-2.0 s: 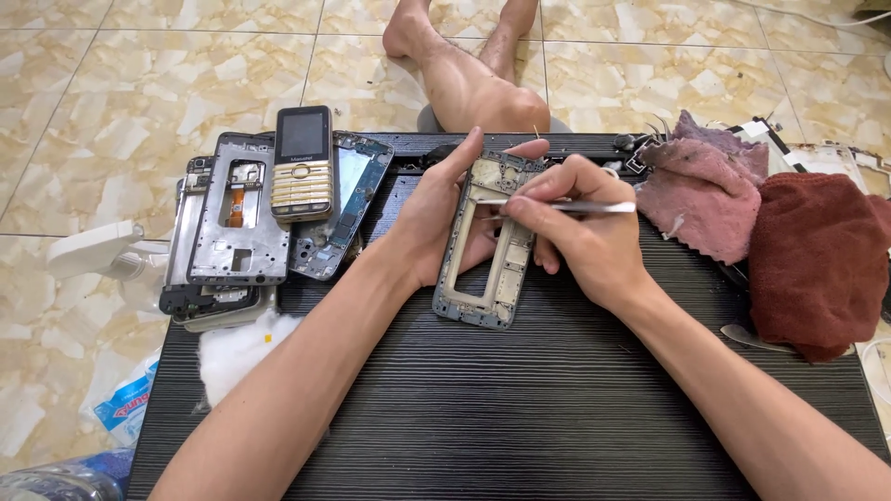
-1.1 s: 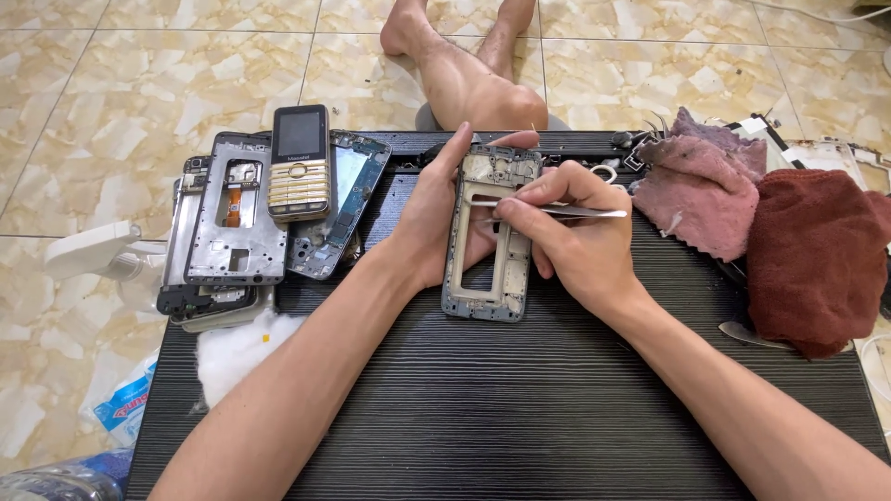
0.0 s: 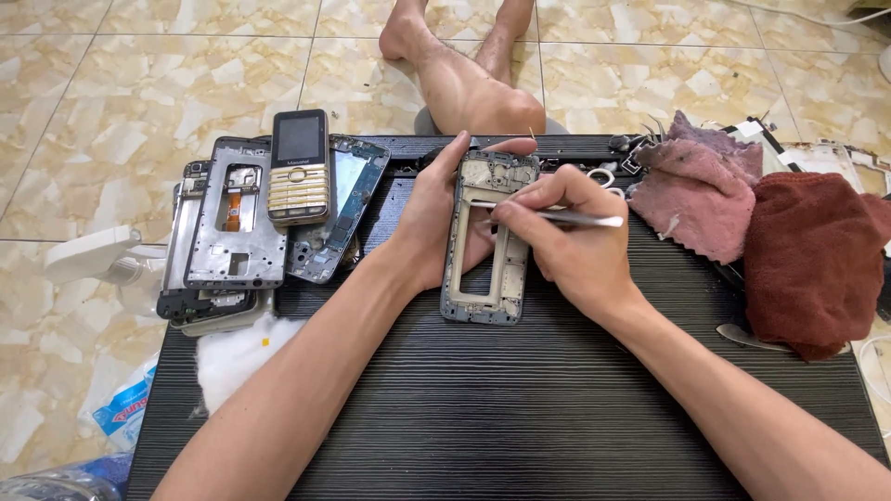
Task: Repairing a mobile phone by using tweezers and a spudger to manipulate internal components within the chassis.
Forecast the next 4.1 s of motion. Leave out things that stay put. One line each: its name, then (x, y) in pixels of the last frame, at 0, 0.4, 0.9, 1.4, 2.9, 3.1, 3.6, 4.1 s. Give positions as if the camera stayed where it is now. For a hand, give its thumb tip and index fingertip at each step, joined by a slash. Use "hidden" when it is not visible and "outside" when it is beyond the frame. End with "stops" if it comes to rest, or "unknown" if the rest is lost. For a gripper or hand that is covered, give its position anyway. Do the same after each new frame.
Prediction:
right hand: (507, 213)/(529, 218) (510, 207)/(536, 212) (514, 206)/(537, 212) (510, 212)/(530, 220) (523, 197)/(541, 204) (514, 206)/(534, 213) (511, 208)/(530, 214) (506, 217)/(526, 224)

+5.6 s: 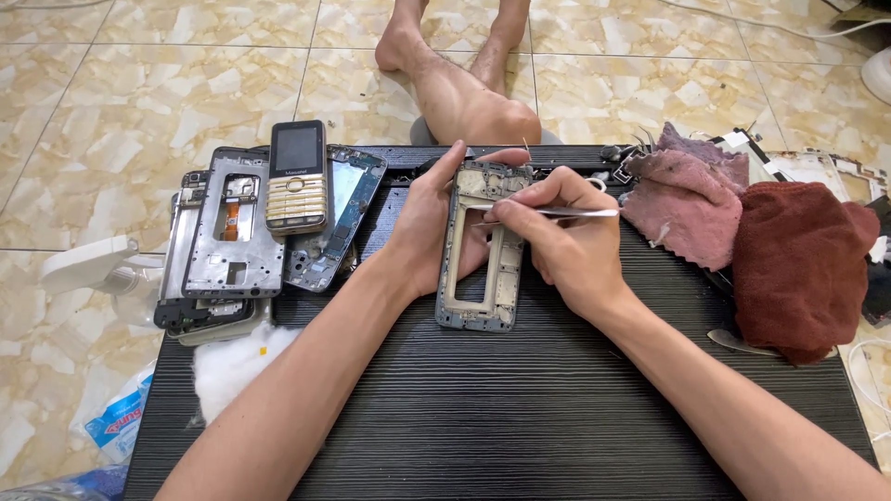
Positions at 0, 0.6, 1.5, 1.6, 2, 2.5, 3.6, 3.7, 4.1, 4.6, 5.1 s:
left hand: (464, 143)/(526, 155) (467, 140)/(526, 153) (463, 141)/(525, 153) (462, 141)/(524, 153) (463, 141)/(525, 155) (463, 137)/(524, 150) (464, 135)/(516, 174) (462, 137)/(516, 166) (468, 146)/(513, 163) (465, 140)/(516, 153) (463, 138)/(517, 153)

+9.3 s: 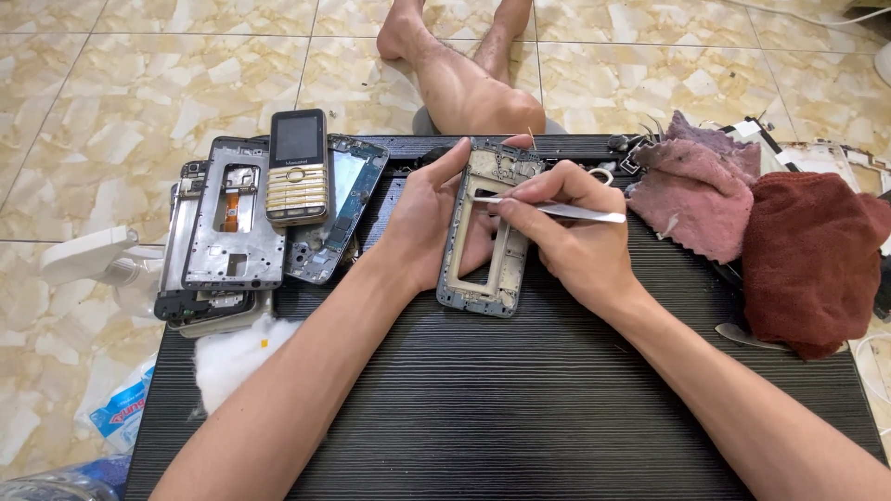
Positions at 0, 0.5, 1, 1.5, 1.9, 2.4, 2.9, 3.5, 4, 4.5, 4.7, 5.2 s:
right hand: (504, 205)/(519, 200) (503, 206)/(519, 200) (514, 195)/(530, 193) (511, 194)/(528, 193) (504, 203)/(521, 197) (490, 205)/(510, 202) (511, 197)/(528, 192) (504, 202)/(520, 199) (504, 202)/(519, 198) (493, 212)/(511, 206) (488, 217)/(506, 209) (497, 205)/(518, 202)

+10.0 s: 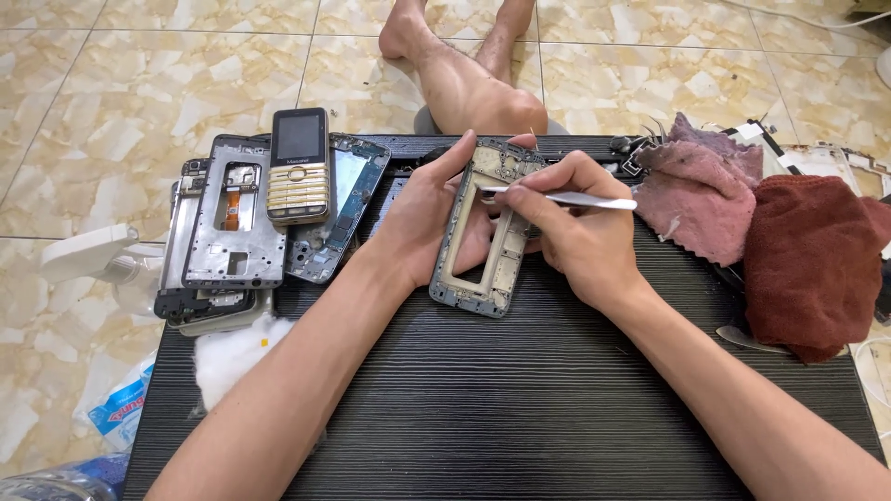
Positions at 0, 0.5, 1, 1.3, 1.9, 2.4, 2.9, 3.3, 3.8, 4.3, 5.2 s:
silver metal tweezers: (560, 198) (552, 207) (555, 212) (550, 214) (549, 217) (552, 212) (558, 208) (552, 211) (555, 212) (557, 206) (552, 211)
left hand: (471, 114)/(538, 151) (468, 120)/(526, 149) (470, 121)/(528, 149) (467, 118)/(523, 144) (465, 122)/(522, 135) (475, 133)/(523, 123) (480, 122)/(539, 136) (473, 130)/(524, 123) (483, 127)/(535, 130) (478, 123)/(534, 136) (479, 132)/(530, 128)
right hand: (509, 192)/(527, 191) (505, 209)/(523, 204) (502, 212)/(519, 206) (505, 218)/(520, 209) (499, 221)/(515, 213) (503, 214)/(520, 207) (510, 205)/(526, 198) (499, 210)/(517, 204) (507, 212)/(523, 205) (514, 207)/(527, 202) (507, 218)/(522, 209)

